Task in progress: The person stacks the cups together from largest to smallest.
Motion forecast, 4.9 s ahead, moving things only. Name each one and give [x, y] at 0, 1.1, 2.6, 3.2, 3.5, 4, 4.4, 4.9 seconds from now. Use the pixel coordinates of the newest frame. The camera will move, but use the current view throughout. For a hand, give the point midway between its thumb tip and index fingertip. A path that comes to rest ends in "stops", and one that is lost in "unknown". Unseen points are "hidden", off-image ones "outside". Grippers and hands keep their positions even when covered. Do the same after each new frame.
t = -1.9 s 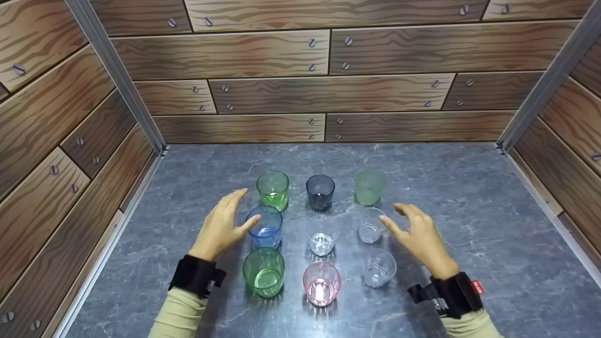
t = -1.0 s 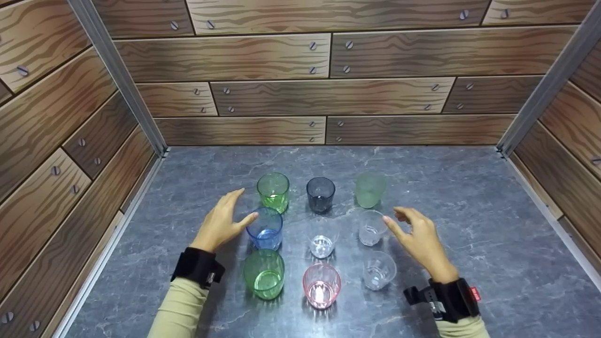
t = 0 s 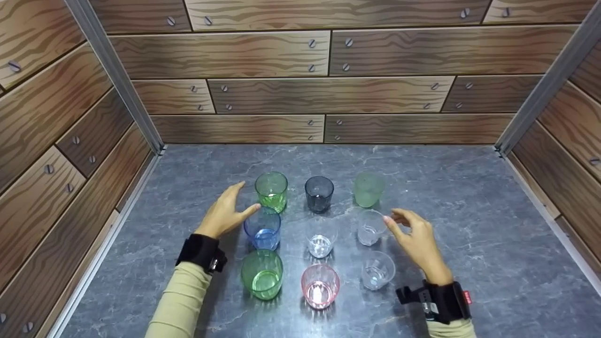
left hand: [262, 197] [267, 193] [276, 190] [279, 189] [279, 189] [279, 189] [279, 189] [276, 185]

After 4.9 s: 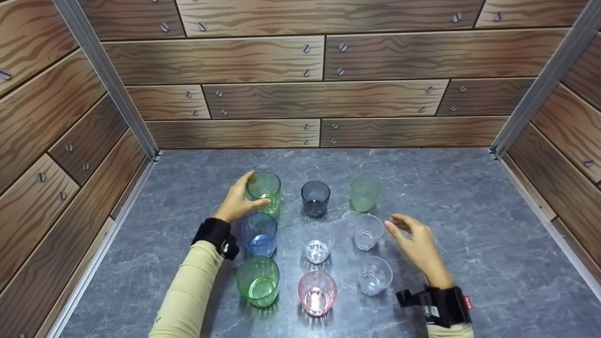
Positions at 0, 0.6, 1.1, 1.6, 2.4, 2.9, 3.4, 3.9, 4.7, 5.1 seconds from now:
green transparent cup: [265, 192] [260, 189] [258, 188] [259, 189] [257, 189] [256, 187] [252, 188] [252, 196] [254, 214] [252, 221]
left hand: [272, 190] [267, 188] [265, 188] [266, 189] [264, 190] [263, 189] [258, 190] [258, 198] [258, 216] [255, 221]

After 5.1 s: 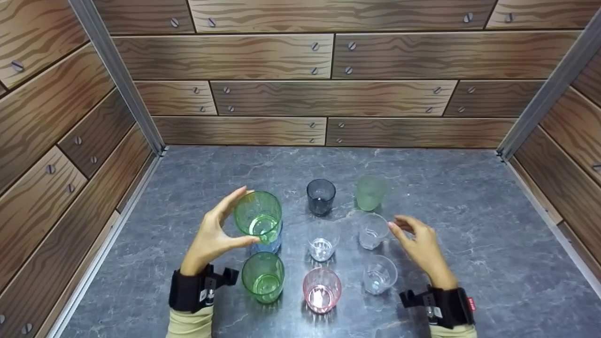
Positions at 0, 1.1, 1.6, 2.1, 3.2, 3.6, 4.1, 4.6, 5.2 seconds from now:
green transparent cup: [259, 217] [262, 232] [262, 240] [264, 244] [261, 255] [260, 260] [263, 265] [265, 267] [272, 268]
left hand: [262, 217] [266, 230] [265, 237] [267, 240] [265, 250] [265, 255] [267, 259] [270, 261] [277, 263]

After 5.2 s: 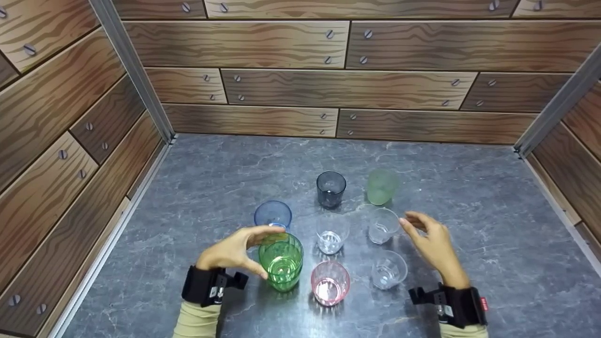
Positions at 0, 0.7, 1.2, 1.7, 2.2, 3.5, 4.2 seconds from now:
right hand: [409, 220] [407, 220] [405, 220] [398, 219] [392, 216] [365, 214] [351, 215]

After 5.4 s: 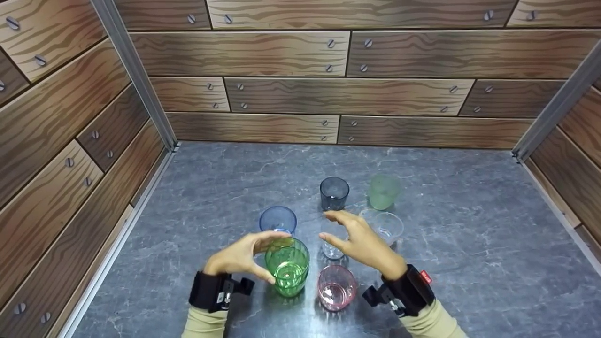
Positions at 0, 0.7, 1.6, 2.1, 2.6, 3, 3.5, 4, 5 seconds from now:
right hand: [330, 227] [322, 228] [313, 233] [310, 233] [308, 230] [307, 229] [306, 229] [305, 229] [297, 226]

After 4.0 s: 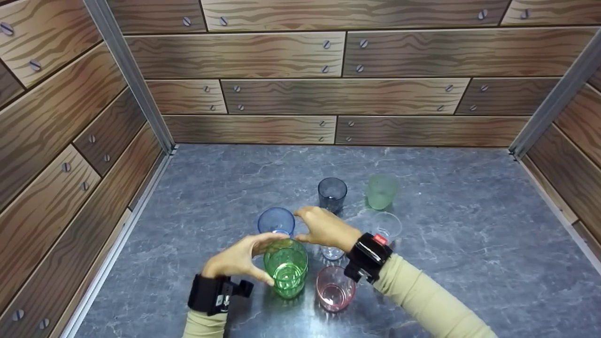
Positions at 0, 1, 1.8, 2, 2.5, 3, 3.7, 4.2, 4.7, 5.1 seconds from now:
right hand: [304, 230] [296, 227] [290, 224] [289, 223] [290, 223] [292, 220] [288, 222] [288, 221] [290, 221] [292, 214]

